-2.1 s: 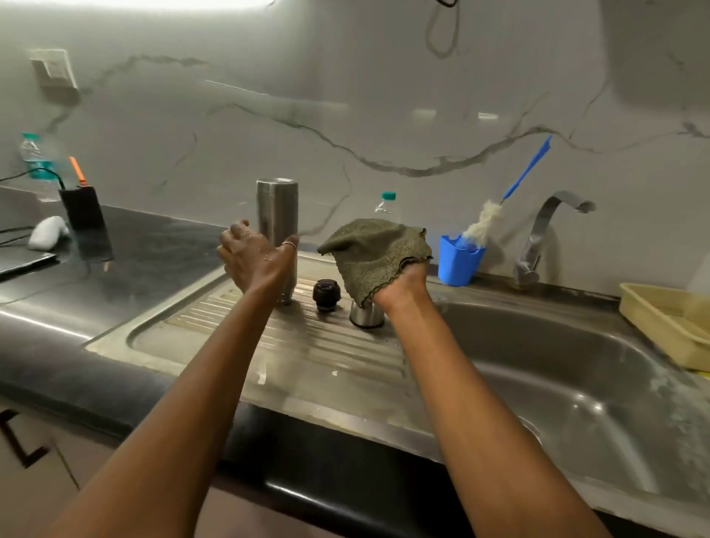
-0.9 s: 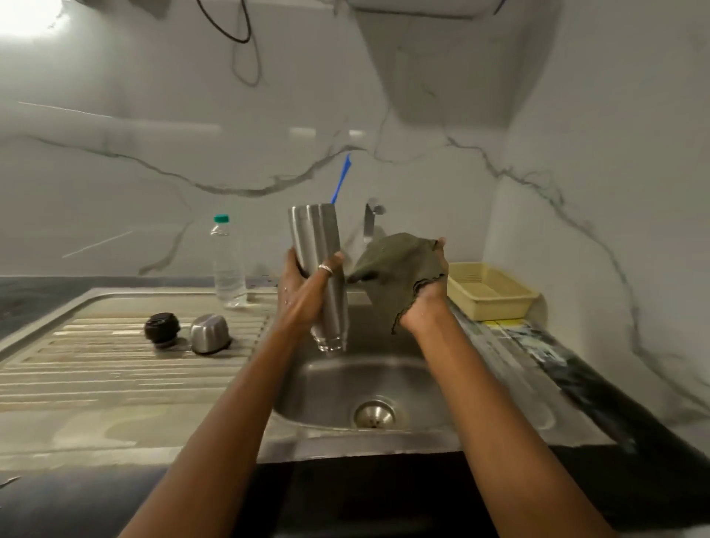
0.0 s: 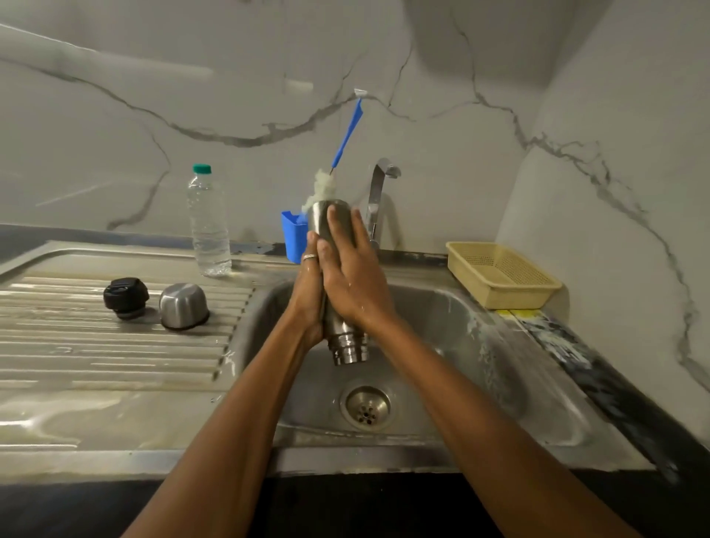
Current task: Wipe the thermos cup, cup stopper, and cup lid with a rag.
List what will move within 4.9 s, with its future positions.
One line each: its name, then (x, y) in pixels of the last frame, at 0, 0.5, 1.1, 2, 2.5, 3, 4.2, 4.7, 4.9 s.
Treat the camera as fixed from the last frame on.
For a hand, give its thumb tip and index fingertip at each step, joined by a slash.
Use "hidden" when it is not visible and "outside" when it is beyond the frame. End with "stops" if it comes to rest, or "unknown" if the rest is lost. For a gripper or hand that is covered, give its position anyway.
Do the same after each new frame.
olive green rag: (336, 250) (335, 250) (340, 243) (341, 264) (343, 229) (336, 274) (323, 256) (336, 242) (325, 233)
left hand: (322, 235)/(347, 239) (325, 244)/(356, 253) (329, 245)/(359, 259) (333, 236)/(361, 244) (329, 245)/(359, 256) (322, 247)/(347, 249) (310, 236)/(349, 248) (325, 255)/(350, 258) (316, 237)/(350, 248)
right hand: (323, 240)/(333, 205) (327, 235)/(334, 203) (336, 216)/(340, 194) (345, 211)/(355, 191) (328, 231)/(334, 202) (323, 263)/(332, 230) (330, 209)/(341, 197) (321, 249)/(326, 218) (322, 213)/(336, 190)

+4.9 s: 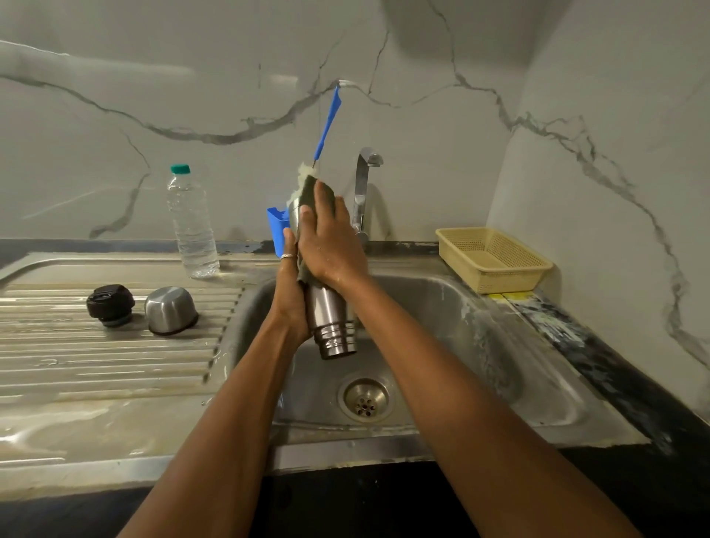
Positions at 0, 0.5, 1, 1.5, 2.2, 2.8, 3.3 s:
stainless steel thermos body: (322, 277) (316, 273) (321, 277) (286, 263) (291, 258) (306, 256) (317, 254)
olive green rag: (308, 227) (314, 259) (316, 261) (307, 292) (328, 296) (349, 329) (376, 317)
left hand: (299, 232)/(335, 241) (291, 235)/(321, 242) (306, 234)/(335, 240) (260, 235)/(285, 251) (289, 232)/(303, 242) (313, 239)/(314, 251) (321, 243)/(310, 248)
right hand: (304, 207)/(317, 183) (302, 264)/(318, 225) (320, 205)/(322, 198) (290, 317)/(313, 261) (317, 331)/(332, 272) (318, 316)/(322, 303) (347, 293)/(346, 288)

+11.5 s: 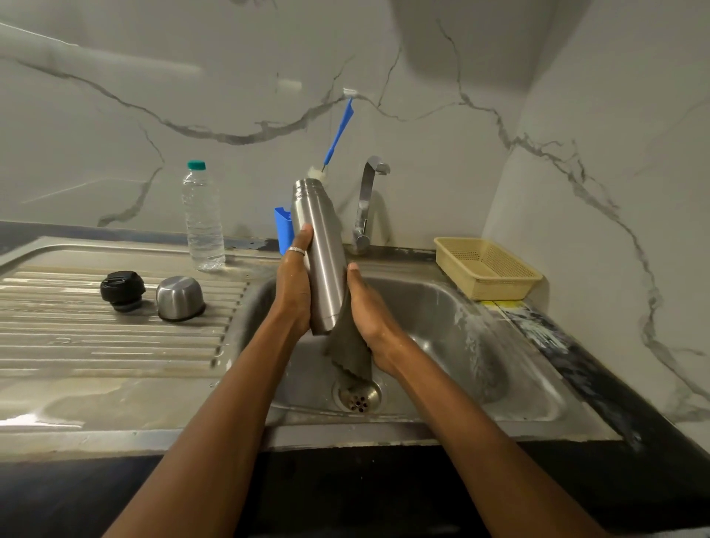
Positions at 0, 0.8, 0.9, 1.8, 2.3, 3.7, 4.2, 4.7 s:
stainless steel thermos body: (323, 257) (195, 223) (147, 218) (33, 235) stops
olive green rag: (349, 342) (273, 307) (247, 299) (207, 286) (211, 293) (230, 284) (302, 228) (323, 317)
black thermos stopper: (123, 289) (123, 289) (123, 289) (123, 289) (123, 289) (147, 251) (294, 242) (316, 265)
left hand: (314, 225)/(327, 240) (197, 209)/(190, 205) (148, 200)/(139, 192) (45, 226)/(6, 203) (49, 233)/(9, 211) (171, 239)/(132, 232) (295, 230)/(310, 233) (314, 240)/(326, 250)
right hand: (348, 259)/(328, 277) (287, 233)/(268, 254) (260, 228)/(243, 248) (220, 223)/(202, 249) (224, 234)/(207, 256) (251, 226)/(230, 250) (315, 217)/(304, 210) (332, 240)/(322, 241)

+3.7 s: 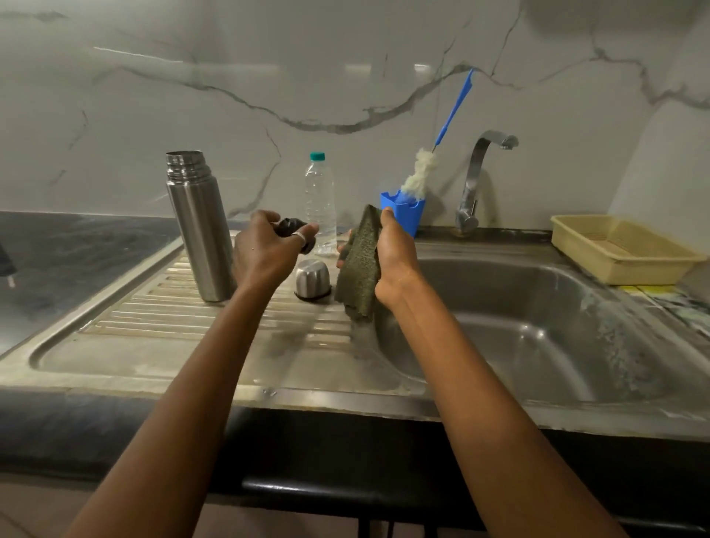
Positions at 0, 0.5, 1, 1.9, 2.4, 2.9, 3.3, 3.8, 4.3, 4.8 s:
olive green rag: (359, 264) (439, 207) (449, 296) (451, 278) (471, 296) (473, 305) (486, 311) (475, 302) (473, 317) (466, 315)
black thermos stopper: (295, 234) (426, 222) (445, 244) (446, 230) (452, 240) (453, 245) (471, 266) (459, 255) (465, 257) (455, 254)
left hand: (315, 222)/(279, 217) (426, 210)/(438, 212) (444, 219)/(451, 229) (444, 219)/(454, 230) (456, 245)/(451, 242) (456, 254)/(454, 242) (468, 275)/(468, 250) (447, 245)/(454, 253) (467, 251)/(456, 234) (472, 273)/(450, 220)
right hand: (381, 207)/(357, 232) (455, 195)/(439, 189) (461, 219)/(445, 220) (462, 228)/(455, 207) (471, 229)/(459, 224) (465, 233)/(452, 236) (465, 256)/(444, 267) (481, 223)/(467, 254) (477, 233)/(451, 261) (467, 240)/(438, 261)

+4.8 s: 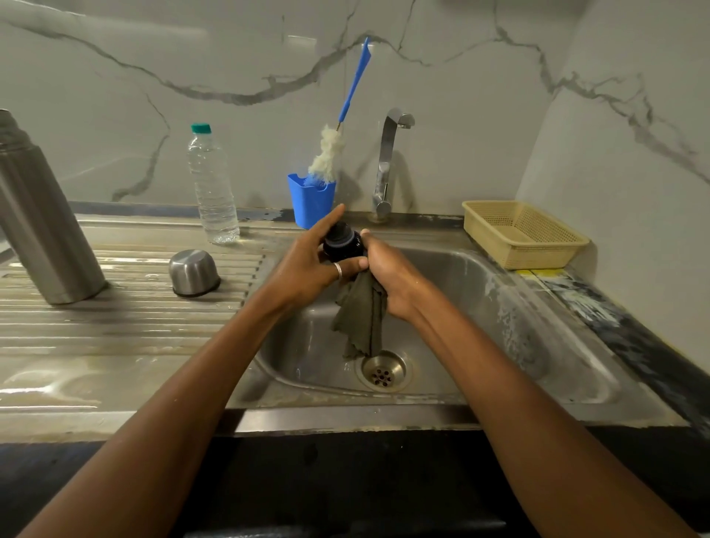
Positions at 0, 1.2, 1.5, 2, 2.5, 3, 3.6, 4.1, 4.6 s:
olive green rag: (362, 308) (372, 297) (366, 298) (360, 305) (349, 309) (365, 308) (356, 308) (363, 306) (363, 304)
black thermos stopper: (344, 244) (330, 250) (322, 250) (331, 261) (326, 261) (325, 254) stops
left hand: (362, 264)/(342, 206) (344, 272)/(341, 233) (339, 270)/(334, 235) (329, 278)/(342, 243) (323, 277)/(341, 241) (322, 268)/(334, 227) (313, 217)/(325, 261) (323, 224)/(338, 240) (322, 223)/(325, 252)
right hand: (362, 228)/(334, 252) (352, 235)/(343, 229) (342, 241)/(336, 227) (352, 240)/(346, 247) (344, 242)/(349, 261) (328, 248)/(344, 245) (319, 273)/(324, 241) (320, 270)/(337, 248) (334, 246)/(342, 246)

